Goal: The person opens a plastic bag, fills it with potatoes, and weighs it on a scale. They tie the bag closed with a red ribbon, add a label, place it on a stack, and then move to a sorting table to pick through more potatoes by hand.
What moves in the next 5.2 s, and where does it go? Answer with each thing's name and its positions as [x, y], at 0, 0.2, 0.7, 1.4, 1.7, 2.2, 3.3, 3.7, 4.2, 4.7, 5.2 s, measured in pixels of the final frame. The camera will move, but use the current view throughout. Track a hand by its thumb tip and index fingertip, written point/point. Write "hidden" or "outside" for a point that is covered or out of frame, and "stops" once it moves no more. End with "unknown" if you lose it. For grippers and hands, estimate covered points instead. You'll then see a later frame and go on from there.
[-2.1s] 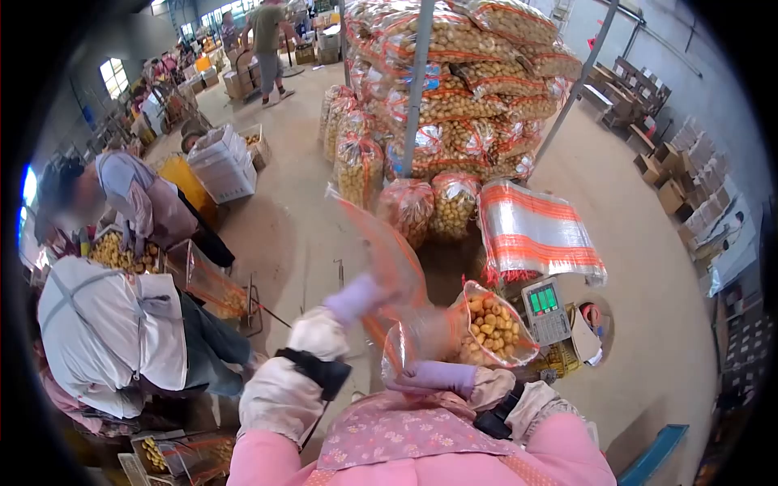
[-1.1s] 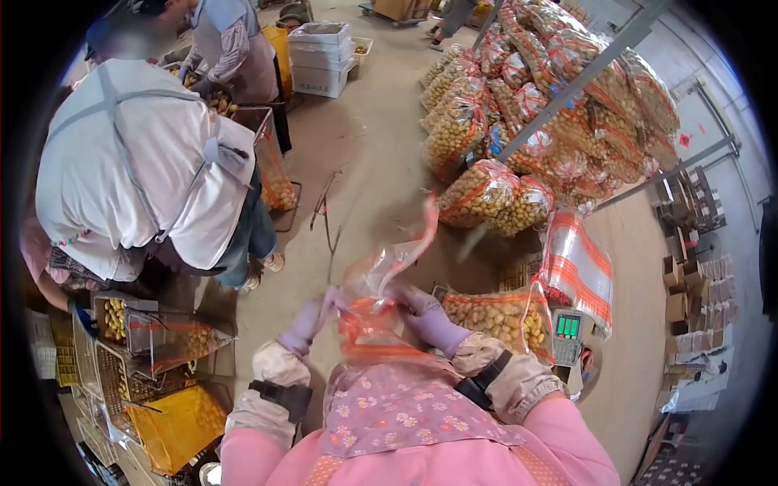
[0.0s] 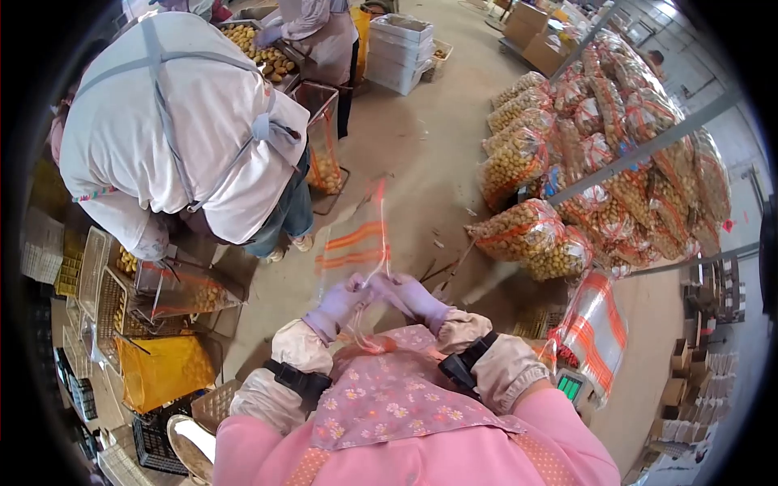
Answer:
clear plastic bag with orange stripes: [357, 267] [357, 265] [406, 229] [404, 275] [421, 231] [392, 214] [402, 216] [412, 229] [415, 229] [416, 234] [410, 236]
left hand: [369, 290]/[367, 289] [324, 248]/[325, 249] [441, 228]/[434, 223] [401, 291]/[393, 293] [407, 253]/[405, 253] [368, 214]/[360, 217] [369, 223]/[363, 228] [419, 243]/[402, 253] [425, 243]/[420, 246] [428, 259]/[442, 275] [418, 268]/[429, 273]
right hand: [383, 278]/[375, 283] [425, 261]/[425, 265] [451, 213]/[441, 209] [419, 249]/[416, 253] [444, 182]/[439, 183] [403, 162]/[402, 164] [436, 181]/[428, 170] [461, 217]/[461, 214] [456, 214]/[462, 223] [456, 218]/[461, 226] [448, 210]/[456, 221]

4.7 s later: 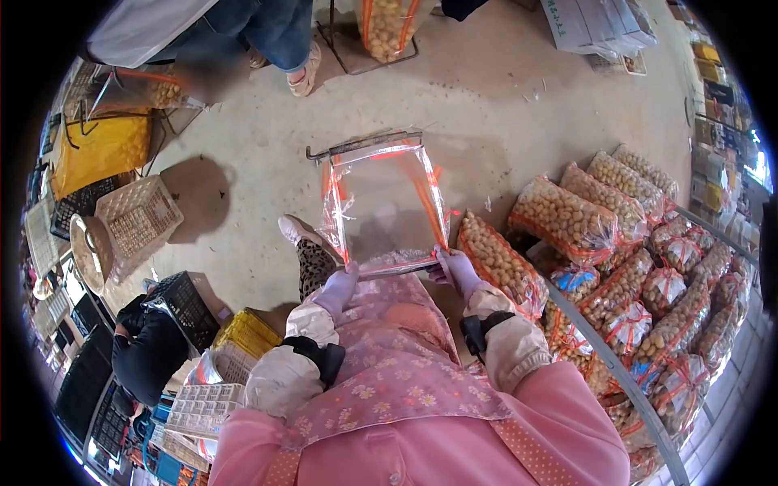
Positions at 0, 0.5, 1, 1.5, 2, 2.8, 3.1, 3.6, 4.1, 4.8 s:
drawstring bag full of potatoes: hidden hidden [361, 357] [361, 357] [361, 357] [349, 367] [345, 356] stops
left hand: [353, 260]/[354, 288] [346, 246]/[355, 258] [307, 254]/[312, 256] [290, 231]/[287, 235] [356, 438]/[355, 429] [376, 417]/[373, 399] [374, 389]/[366, 369] [356, 427]/[378, 412] [384, 419]/[370, 406] [375, 418]/[372, 408]
right hand: [436, 246]/[432, 256] [436, 229]/[430, 250] [484, 335]/[477, 330] [309, 440]/[316, 438] [358, 420]/[352, 415] [361, 418]/[360, 408] [354, 412]/[364, 406] [364, 415]/[375, 414] [371, 422]/[368, 405] [332, 422]/[341, 418]

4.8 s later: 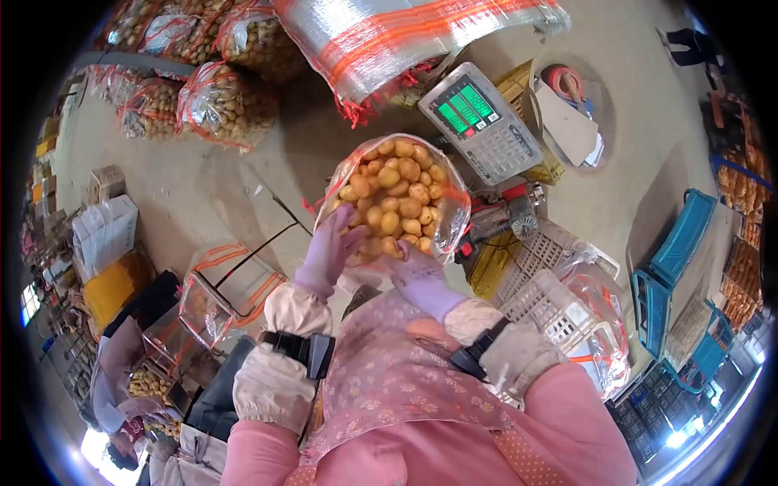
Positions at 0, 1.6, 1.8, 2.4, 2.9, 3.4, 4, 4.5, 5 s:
handful of potatoes: hidden hidden hidden hidden hidden [382, 221] [368, 223] [328, 240] [167, 324]
left hand: [342, 215]/[353, 208] [319, 444]/[323, 443] [287, 401]/[288, 398] [309, 323]/[314, 308] [360, 218]/[367, 211] [351, 201]/[381, 202] [356, 216]/[377, 212] [318, 241]/[337, 219] [165, 326]/[169, 305]
right hand: [394, 276]/[387, 260] [259, 422]/[255, 416] [279, 415]/[276, 405] [449, 328]/[445, 315] [410, 167]/[419, 157] [380, 178]/[387, 167] [361, 224]/[374, 204] [318, 247]/[330, 218] [162, 337]/[151, 318]

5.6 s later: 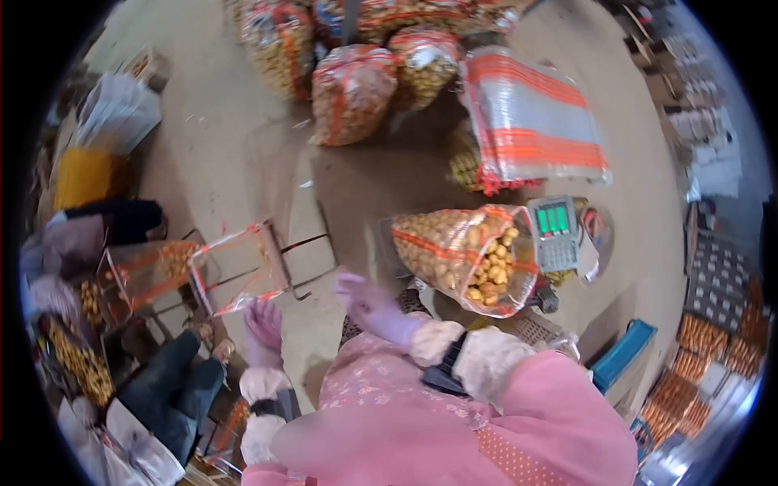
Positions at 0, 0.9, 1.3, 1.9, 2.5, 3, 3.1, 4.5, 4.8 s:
handful of potatoes: hidden hidden hidden [475, 279] [471, 279] [479, 281] [486, 282] [510, 278] [507, 287]
left hand: [248, 307]/[258, 298] [475, 261]/[470, 265] [465, 261]/[473, 268] [469, 254]/[479, 260] unknown
right hand: [348, 303]/[340, 287] [496, 221]/[499, 214] [493, 230]/[490, 229] [476, 252]/[475, 247] [475, 267]/[475, 258] [490, 278]/[492, 266] [501, 280]/[504, 267] [528, 278]/[533, 267] [524, 287]/[528, 276]

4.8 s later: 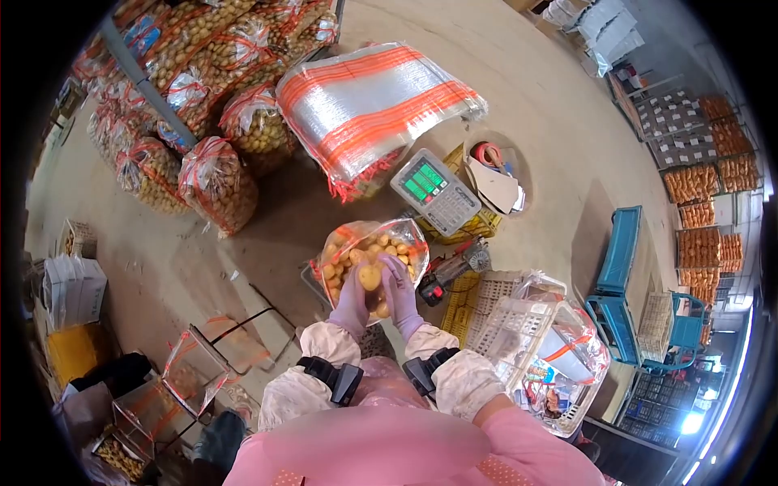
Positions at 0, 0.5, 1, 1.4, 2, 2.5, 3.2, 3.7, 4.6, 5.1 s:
drawstring bag full of potatoes: [372, 259] [372, 259] [372, 259] [372, 259] [372, 259] [372, 259] [363, 270] [360, 275] [356, 265] [356, 260]
handful of potatoes: [371, 281] [379, 292] [371, 298] [297, 314] [176, 393] hidden hidden hidden hidden hidden
left hand: [359, 263]/[372, 262] [367, 276]/[381, 276] [368, 287]/[374, 278] [283, 296]/[296, 287] [168, 393]/[172, 377] [232, 358]/[236, 367] [310, 255]/[311, 254] [310, 260]/[308, 259] [308, 246]/[306, 250] [314, 256]/[309, 259]
right hand: [382, 272]/[382, 259] [391, 284]/[391, 273] [383, 290]/[383, 278] [309, 303]/[304, 287] [169, 381]/[164, 368] [300, 332]/[302, 308] [450, 285]/[447, 281] [499, 207]/[506, 196] [526, 374]/[530, 375] [511, 384]/[517, 377]

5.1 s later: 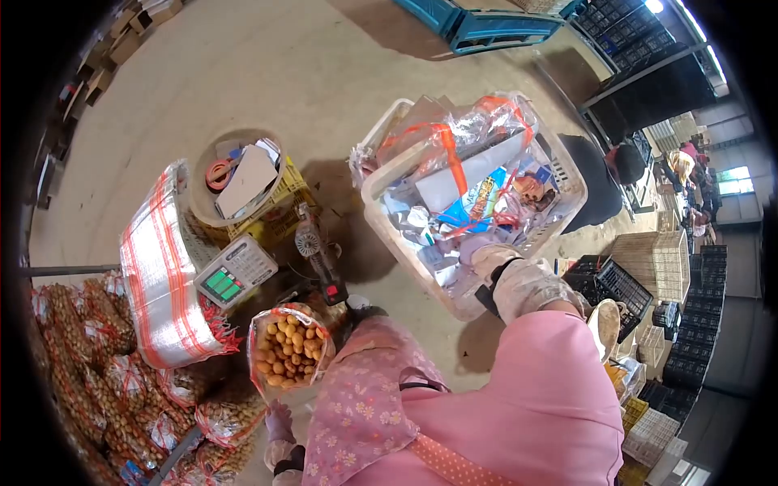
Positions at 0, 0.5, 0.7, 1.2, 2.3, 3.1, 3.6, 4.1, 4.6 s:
drawstring bag full of potatoes: [289, 349] [289, 349] [289, 349] [290, 346] [306, 333] [298, 342] stops
blue printed label card: [477, 203] [481, 190] [478, 192] [512, 205] [282, 366] stops
left hand: [272, 401]/[275, 402] [271, 400]/[275, 400] [272, 400]/[277, 400] [268, 396]/[274, 396] [262, 396]/[267, 391] [263, 416]/[266, 414] [250, 414]/[251, 412] [265, 413]/[260, 402] [264, 421]/[266, 415]
right hand: [460, 262]/[463, 240] [477, 200]/[471, 197] [482, 187]/[471, 191] [534, 208]/[538, 208] [276, 345]/[267, 334] [305, 314]/[307, 316] [274, 336]/[274, 339] [261, 355]/[262, 356] [275, 343]/[277, 349]

